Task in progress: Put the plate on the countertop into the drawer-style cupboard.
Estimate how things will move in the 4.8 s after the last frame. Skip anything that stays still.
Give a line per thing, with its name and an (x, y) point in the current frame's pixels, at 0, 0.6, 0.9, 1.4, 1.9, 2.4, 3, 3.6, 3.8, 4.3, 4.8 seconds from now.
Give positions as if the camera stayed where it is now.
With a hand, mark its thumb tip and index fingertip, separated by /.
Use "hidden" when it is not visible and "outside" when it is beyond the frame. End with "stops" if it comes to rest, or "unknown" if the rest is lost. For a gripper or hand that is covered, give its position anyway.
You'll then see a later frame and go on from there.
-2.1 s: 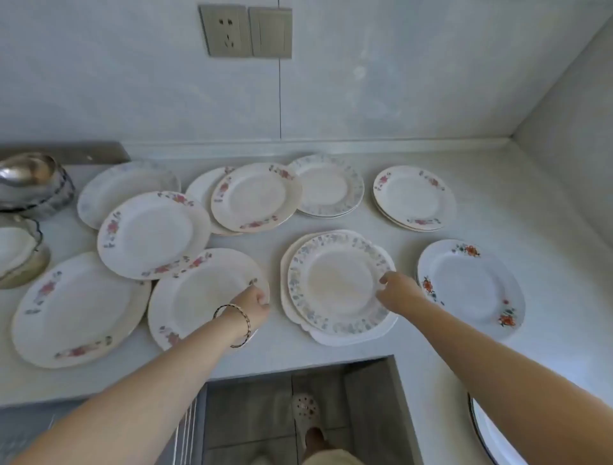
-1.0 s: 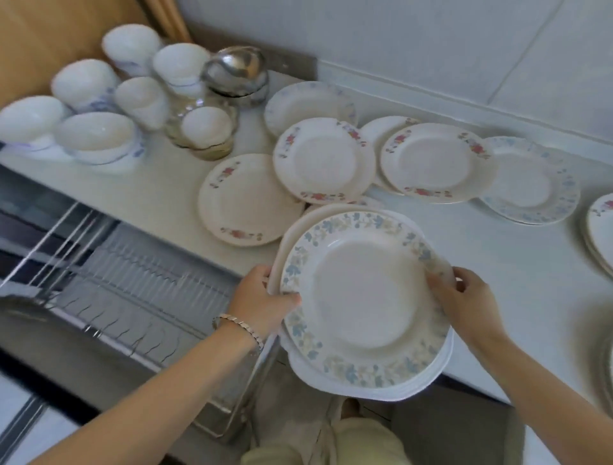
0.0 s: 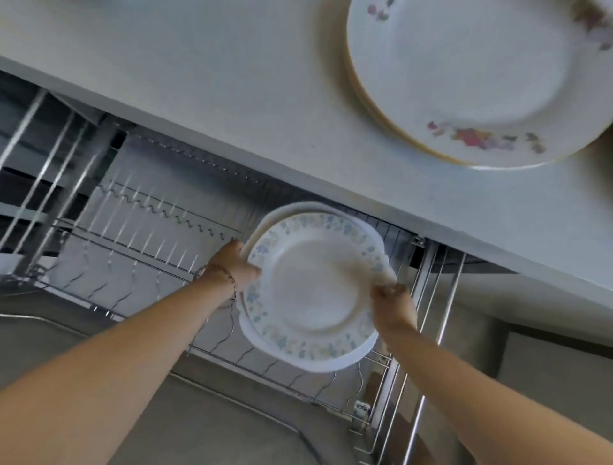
stack of blue-leaf plate and white scalloped plates: (315, 286) (343, 272) (348, 273) (346, 296) (346, 296) (346, 296) (346, 296) (346, 296) (346, 296) hidden hidden
white plate with pink flowers: outside outside outside outside outside outside outside (314, 325) (340, 308) (349, 273) (345, 271)
left hand: (262, 270)/(256, 258) (288, 257)/(281, 244) (288, 269)/(282, 258) (329, 165)/(364, 144) (386, 95)/(335, 81) (396, 98)/(332, 77) (393, 44)/(372, 46) (252, 306)/(252, 300) (282, 279)/(282, 276) (295, 266)/(284, 246) (290, 280)/(274, 253)
right hand: (381, 287)/(387, 290) (377, 306)/(394, 300) (380, 311)/(398, 304) (453, 276)/(413, 258) outside outside outside (370, 360)/(380, 333) (390, 355)/(392, 341) (379, 316)/(402, 308) (373, 317)/(397, 297)

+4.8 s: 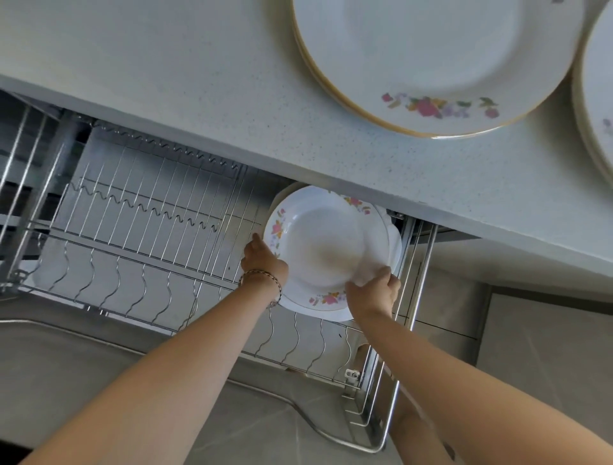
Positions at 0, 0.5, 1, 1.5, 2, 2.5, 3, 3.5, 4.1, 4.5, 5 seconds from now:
white plate with pink flowers: (326, 248) (379, 236) (379, 236) (379, 236) (379, 236) hidden hidden hidden hidden hidden hidden
gold-rimmed plate with pink flowers: (438, 34) (438, 34) (369, 99) (245, 296) (310, 292) (329, 252) (333, 253) (334, 270) stops
large white plate with pink flowers: (599, 91) (599, 91) (599, 91) (599, 91) (599, 91) (599, 91) (599, 91) (599, 91) (607, 139) (567, 170) (274, 306)
left hand: (273, 262)/(255, 237) (303, 68)/(286, 42) (267, 120)/(281, 119) (111, 325)/(133, 271) (228, 283)/(249, 260) (275, 237)/(264, 215) (294, 247)/(271, 219) (310, 256)/(329, 255) (598, 126)/(553, 124) (523, 177)/(517, 150) (148, 351)/(145, 307)
right hand: (356, 290)/(379, 269) (487, 1)/outside (507, 3)/(496, 14) (337, 293)/(328, 257) (369, 302)/(366, 287) (362, 276)/(396, 252) (361, 264)/(388, 251) (366, 284)/(362, 255) outside outside (373, 336)/(392, 296)

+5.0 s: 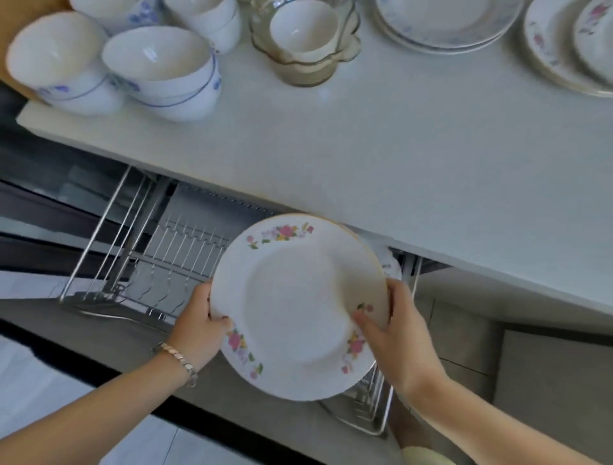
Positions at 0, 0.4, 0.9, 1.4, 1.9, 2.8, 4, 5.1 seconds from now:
large white plate with pink flowers: (300, 306) (312, 314) (348, 278) (349, 277) (349, 275) (350, 269) (396, 281) (396, 281)
white plate with pink flowers: (598, 38) (598, 38) (598, 38) (598, 38) (598, 38) (598, 38) (598, 38) outside
left hand: (225, 322)/(225, 295) (257, 309)/(264, 291) (301, 276)/(296, 257) (299, 271)/(297, 259) (306, 310)/(310, 310) (301, 261)/(305, 280) outside (579, 49)/(562, 50)
right hand: (356, 311)/(366, 288) (348, 320)/(361, 311) (384, 291)/(400, 285) (383, 292)/(405, 284) (377, 287)/(398, 287) (380, 291)/(410, 283) outside outside

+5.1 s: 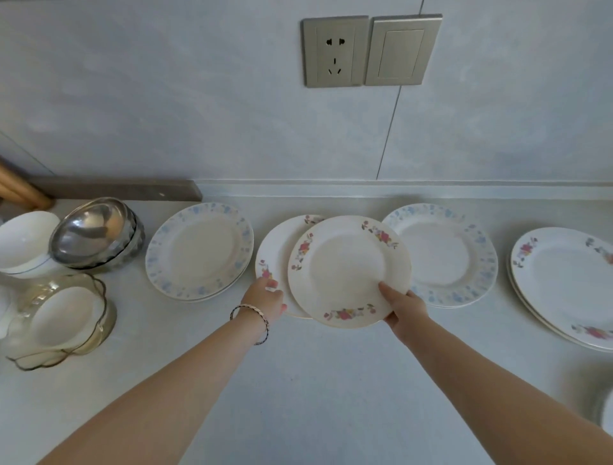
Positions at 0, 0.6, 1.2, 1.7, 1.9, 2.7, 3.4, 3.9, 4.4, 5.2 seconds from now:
white plate with pink flowers: (350, 270) (330, 459) outside outside outside outside outside stops
white plate with pink flowers: (283, 261) (283, 261) (283, 261) (283, 261) (283, 261) (283, 261) (283, 261) (311, 267) (285, 309) outside
left hand: (277, 293)/(278, 285) (244, 417)/(240, 433) outside outside outside outside (152, 416)/(155, 422) (284, 300)/(283, 301) (246, 347)/(240, 336) outside
right hand: (375, 287)/(381, 285) (379, 423)/(368, 385) outside outside outside outside (219, 384)/(209, 388) (318, 239)/(329, 219) (297, 268)/(318, 250) outside

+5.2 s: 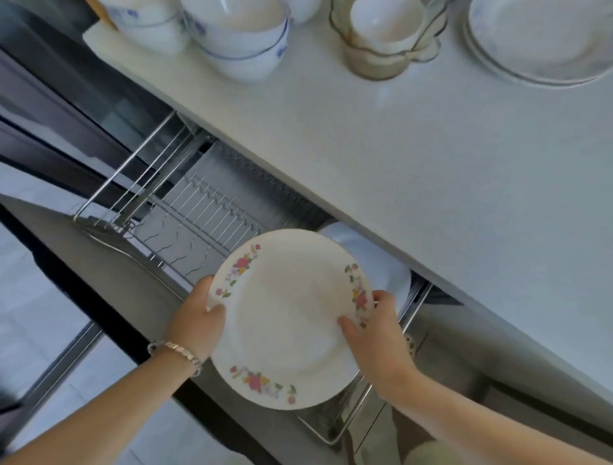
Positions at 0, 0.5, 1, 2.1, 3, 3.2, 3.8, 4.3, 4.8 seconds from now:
white plate with pink flowers: (290, 317) (343, 286) (349, 276) (377, 266) (377, 266) (377, 266) (377, 266) (377, 266) hidden
stack of blue-flowered plates: (544, 34) (544, 34) (544, 34) (544, 34) (545, 42) (558, 60) (345, 247) (318, 316) (354, 279)
left hand: (217, 305)/(237, 284) (300, 278)/(296, 272) (321, 273)/(297, 268) (419, 123)/(424, 122) (486, 75)/(472, 61) (490, 100)/(479, 81) (267, 296)/(255, 261) (254, 328)/(258, 309) (306, 291)/(305, 283)
right hand: (343, 314)/(360, 298) (376, 284)/(396, 274) (393, 279)/(395, 279) (518, 104)/(497, 105) (594, 36)/(598, 19) (610, 62)/(609, 35) (411, 245)/(425, 195) (359, 327)/(382, 297) (400, 288)/(414, 278)

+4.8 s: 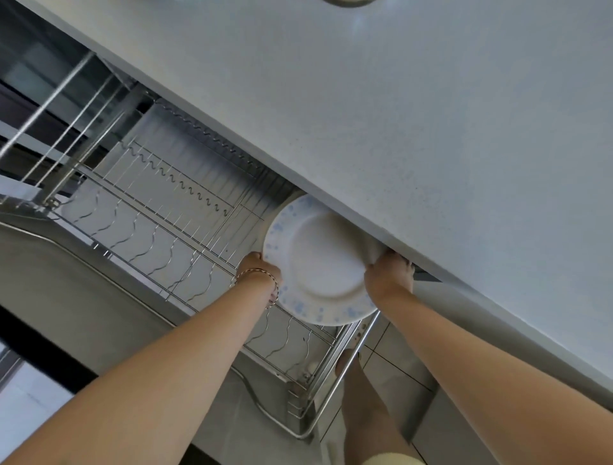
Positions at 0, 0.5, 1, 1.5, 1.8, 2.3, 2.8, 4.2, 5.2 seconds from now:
black-rimmed dish with orange flowers: hidden hidden hidden outside outside outside outside (331, 258) hidden
left hand: (272, 273)/(270, 264) (289, 270)/(265, 252) (294, 280)/(303, 271) outside outside outside outside (283, 229)/(306, 215) outside
right hand: (376, 266)/(391, 254) (374, 265)/(379, 258) (400, 328)/(390, 316) outside outside outside outside (371, 301)/(376, 277) outside

